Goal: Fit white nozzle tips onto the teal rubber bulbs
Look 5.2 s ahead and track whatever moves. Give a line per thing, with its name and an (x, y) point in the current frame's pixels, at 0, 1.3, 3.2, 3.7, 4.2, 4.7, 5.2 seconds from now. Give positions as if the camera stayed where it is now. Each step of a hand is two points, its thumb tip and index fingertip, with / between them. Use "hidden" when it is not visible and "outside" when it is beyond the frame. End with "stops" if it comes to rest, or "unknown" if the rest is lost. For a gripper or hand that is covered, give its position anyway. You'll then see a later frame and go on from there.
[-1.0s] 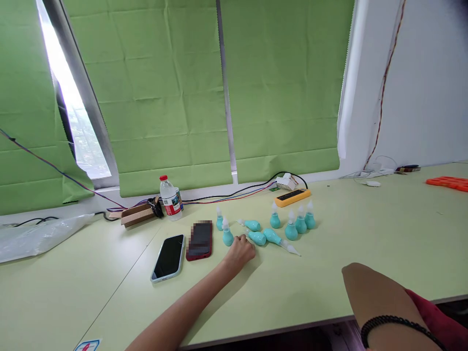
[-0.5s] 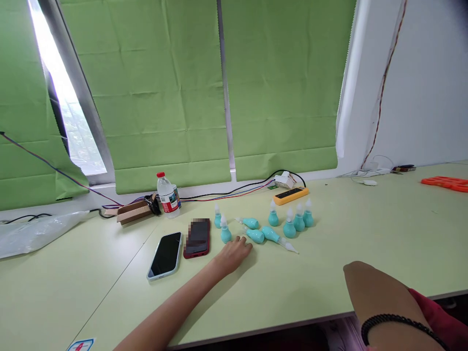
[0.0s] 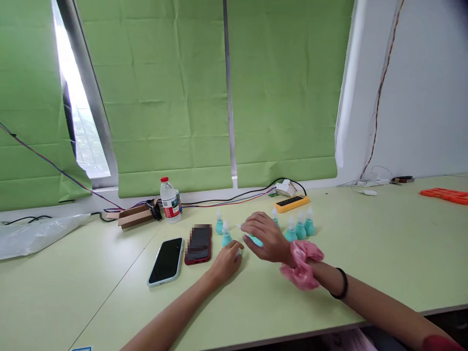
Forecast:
teal rubber bulb: (227, 239) (227, 239) hidden (242, 233) (248, 235) (238, 240) (237, 239)
teal rubber bulb: (255, 240) (255, 248) (263, 242) (268, 235) (266, 231) stops
left hand: (237, 255)/(244, 251) (238, 244)/(238, 241) (225, 245)/(235, 234) (240, 240)/(249, 231) (244, 243)/(236, 239) (239, 247)/(234, 230) (238, 246)/(233, 232)
right hand: (248, 245)/(243, 240) (255, 253)/(249, 245) (254, 231)/(254, 240) (268, 239)/(260, 228) (263, 220)/(259, 225) (259, 227)/(260, 220) (252, 244)/(242, 236)

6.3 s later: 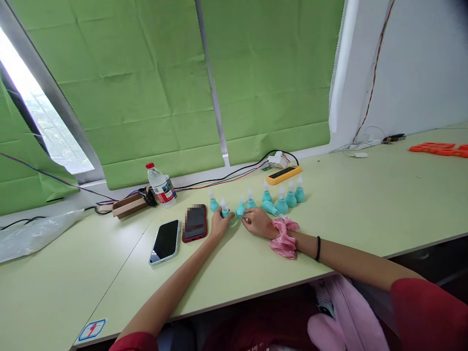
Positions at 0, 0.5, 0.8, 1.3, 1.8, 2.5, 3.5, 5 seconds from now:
left hand: (233, 214)/(230, 212) (239, 207)/(233, 208) (237, 213)/(235, 212) (234, 203)/(232, 206) (239, 209)/(230, 202) (236, 212)/(223, 196) (231, 208)/(229, 203) (233, 211)/(232, 201)
right hand: (243, 219)/(242, 224) (242, 216)/(241, 218) (240, 212)/(240, 201) (242, 215)/(240, 201) unknown

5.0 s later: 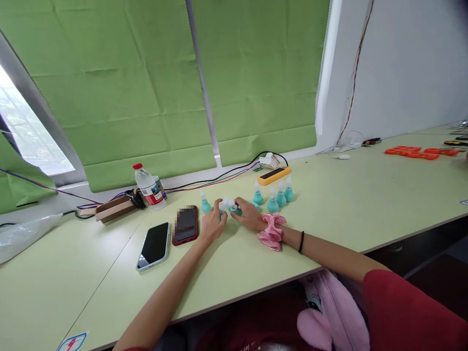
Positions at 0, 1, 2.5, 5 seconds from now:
teal rubber bulb: (237, 211) (238, 222) stops
white nozzle tip: (230, 204) (230, 221) (231, 214) (232, 211)
left hand: (225, 212)/(224, 202) (225, 211)/(228, 219) (229, 213)/(231, 220) (231, 216)/(230, 214)
right hand: (233, 212)/(232, 207) (233, 228)/(234, 222) (231, 216)/(231, 215) (235, 211)/(234, 215)

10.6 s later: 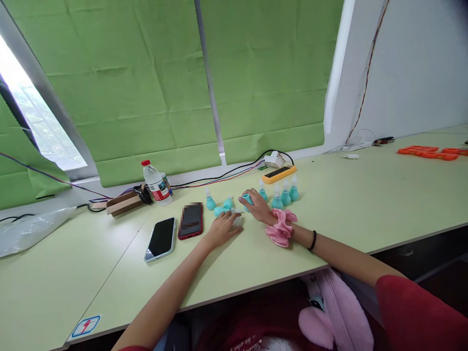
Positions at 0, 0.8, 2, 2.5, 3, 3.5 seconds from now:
left hand: (241, 227)/(241, 216) (235, 228)/(241, 222) (229, 217)/(233, 211) (226, 220)/(231, 210) (229, 217)/(228, 211) (229, 210)/(226, 207)
right hand: (240, 199)/(242, 199) (243, 205)/(239, 194) (238, 216)/(236, 215) (238, 219)/(236, 214) (234, 213)/(234, 209) (236, 214)/(237, 212)

